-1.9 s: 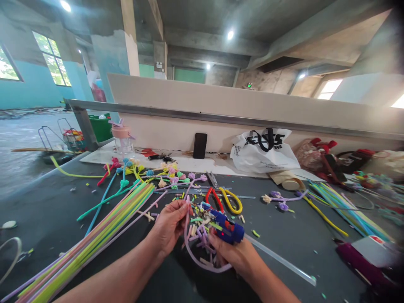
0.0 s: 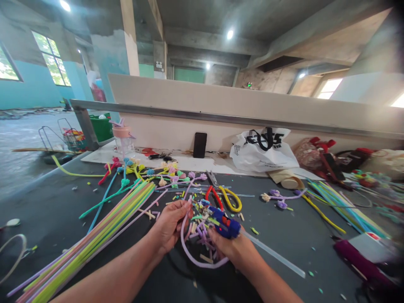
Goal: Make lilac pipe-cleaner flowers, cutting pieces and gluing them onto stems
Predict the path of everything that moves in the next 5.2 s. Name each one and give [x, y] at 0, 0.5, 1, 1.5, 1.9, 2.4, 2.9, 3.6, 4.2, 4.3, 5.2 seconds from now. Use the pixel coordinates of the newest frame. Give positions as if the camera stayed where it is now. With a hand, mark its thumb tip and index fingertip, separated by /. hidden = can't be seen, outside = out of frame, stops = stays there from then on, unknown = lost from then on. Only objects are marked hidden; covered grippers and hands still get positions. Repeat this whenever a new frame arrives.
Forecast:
long lilac pipe-cleaner stem: [188, 253] [193, 249] [198, 257] [178, 278] [178, 272] [187, 269] [182, 267] [188, 270] [155, 243] [154, 240] [161, 244]
blue hot glue gun: [225, 224] [236, 219] [266, 225] [259, 228] [271, 233] stops
short lilac pipe-cleaner piece: hidden hidden hidden hidden hidden hidden [206, 209] [205, 217] [219, 207] [217, 210] [213, 213]
left hand: [191, 203]/[190, 214] [192, 206]/[191, 212] [198, 218]/[196, 219] [196, 229]/[193, 232] [192, 221]/[189, 223] [196, 219]/[195, 220] [190, 215]/[190, 216] [200, 219]/[197, 221] [165, 199]/[164, 198] [164, 199]/[162, 197] [174, 201]/[173, 201]
right hand: [208, 231]/[211, 235] [218, 221]/[223, 232] [265, 233]/[267, 225] [267, 231]/[259, 226] [241, 242]/[236, 241] [234, 244]/[226, 244] [207, 209]/[209, 211] [209, 214]/[209, 217] [221, 207]/[220, 208] [221, 209]/[219, 210] [214, 213]/[213, 212]

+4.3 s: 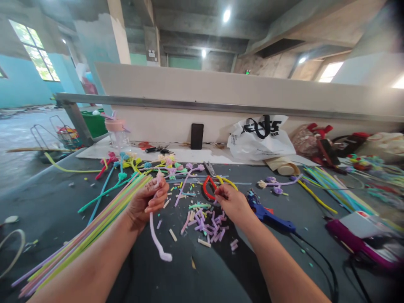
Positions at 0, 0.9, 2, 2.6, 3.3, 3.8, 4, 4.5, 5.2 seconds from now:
long lilac pipe-cleaner stem: [152, 227] [159, 231] [179, 263] [184, 260] [173, 252] [173, 253] [172, 252] [174, 256] [177, 248]
short lilac pipe-cleaner piece: [215, 198] [210, 201] [201, 210] [199, 209] stops
left hand: [160, 188]/[159, 187] [171, 191]/[170, 190] [198, 215]/[197, 214] [201, 213]/[199, 215] [199, 212]/[197, 218] [200, 209]/[196, 218] [200, 208]/[195, 218] [197, 210]/[194, 219] [198, 205]/[194, 213]
right hand: [218, 197]/[216, 197] [211, 201]/[211, 199] [205, 206]/[206, 209] [205, 207]/[205, 209] [205, 206]/[204, 208] [204, 207]/[203, 209] [202, 208]/[202, 208] [203, 209]/[202, 213] [209, 195]/[207, 197]

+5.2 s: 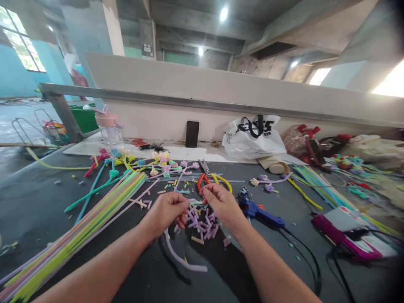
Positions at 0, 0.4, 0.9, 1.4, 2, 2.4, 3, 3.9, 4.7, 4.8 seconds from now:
short lilac pipe-cleaner piece: hidden hidden hidden hidden hidden hidden [205, 203] [196, 205] stops
left hand: [192, 202]/[187, 210] [193, 206]/[190, 209] [192, 208]/[188, 213] [192, 208]/[191, 210] [191, 201]/[186, 210] [192, 202]/[186, 209] [192, 204]/[188, 206] [194, 208]/[189, 210] [195, 212]/[190, 211] [194, 212]/[190, 211]
right hand: [203, 192]/[201, 194] [196, 204]/[195, 204] [195, 206]/[195, 207] [198, 204]/[197, 205] [207, 196]/[205, 195] [210, 222]/[209, 221] [208, 204]/[204, 198] [201, 204]/[201, 203] stops

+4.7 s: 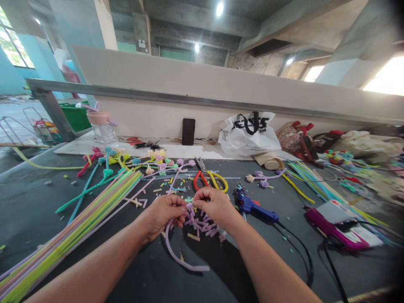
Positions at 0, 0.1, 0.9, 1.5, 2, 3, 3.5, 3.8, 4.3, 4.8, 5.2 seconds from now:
right hand: [196, 203]/[196, 204] [196, 200]/[196, 202] [195, 205]/[194, 206] [194, 207]/[194, 208] [198, 194]/[195, 200] [194, 206]/[195, 203] [195, 206]/[195, 205] [197, 211]/[193, 209] stops

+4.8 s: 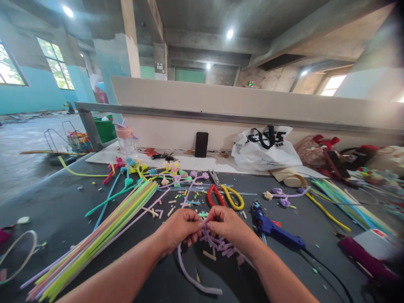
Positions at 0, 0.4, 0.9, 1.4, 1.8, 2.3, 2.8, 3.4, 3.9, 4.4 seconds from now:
long lilac pipe-cleaner stem: [182, 265] [183, 266] [182, 264] [183, 263] [185, 261] [186, 259] [189, 263] [191, 257] [185, 264] [186, 267]
left hand: [208, 224]/[202, 230] [208, 223]/[202, 230] [207, 220]/[202, 227] [209, 221]/[204, 227] [209, 219]/[204, 227] [206, 214]/[203, 223] [206, 218]/[205, 226] [207, 219]/[204, 225] [207, 223]/[210, 233] [212, 223]/[207, 229]
right hand: [210, 227]/[208, 225] [211, 227]/[209, 224] [210, 223]/[210, 221] [213, 225]/[210, 222] [212, 222]/[212, 219] [214, 219]/[208, 209] [214, 222]/[207, 214] [210, 220]/[209, 216] [211, 225]/[211, 222] [214, 218]/[211, 214]

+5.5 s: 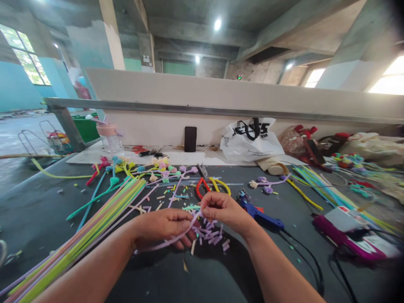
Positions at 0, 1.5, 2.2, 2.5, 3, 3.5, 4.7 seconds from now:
long lilac pipe-cleaner stem: [167, 243] [173, 251] [168, 237] stops
blue hot glue gun: [258, 215] [253, 211] [227, 215] [226, 220] [224, 221] stops
left hand: [194, 224]/[197, 231] [195, 217]/[193, 220] [184, 202]/[185, 202] [184, 201]/[186, 201] [184, 201]/[185, 203] [184, 201]/[185, 203] [186, 204]/[186, 208]
right hand: [202, 212]/[203, 212] [265, 226]/[254, 205] [207, 216]/[206, 221] [205, 220]/[212, 235] [203, 224]/[209, 232] [204, 221]/[209, 233] [204, 220]/[208, 232]

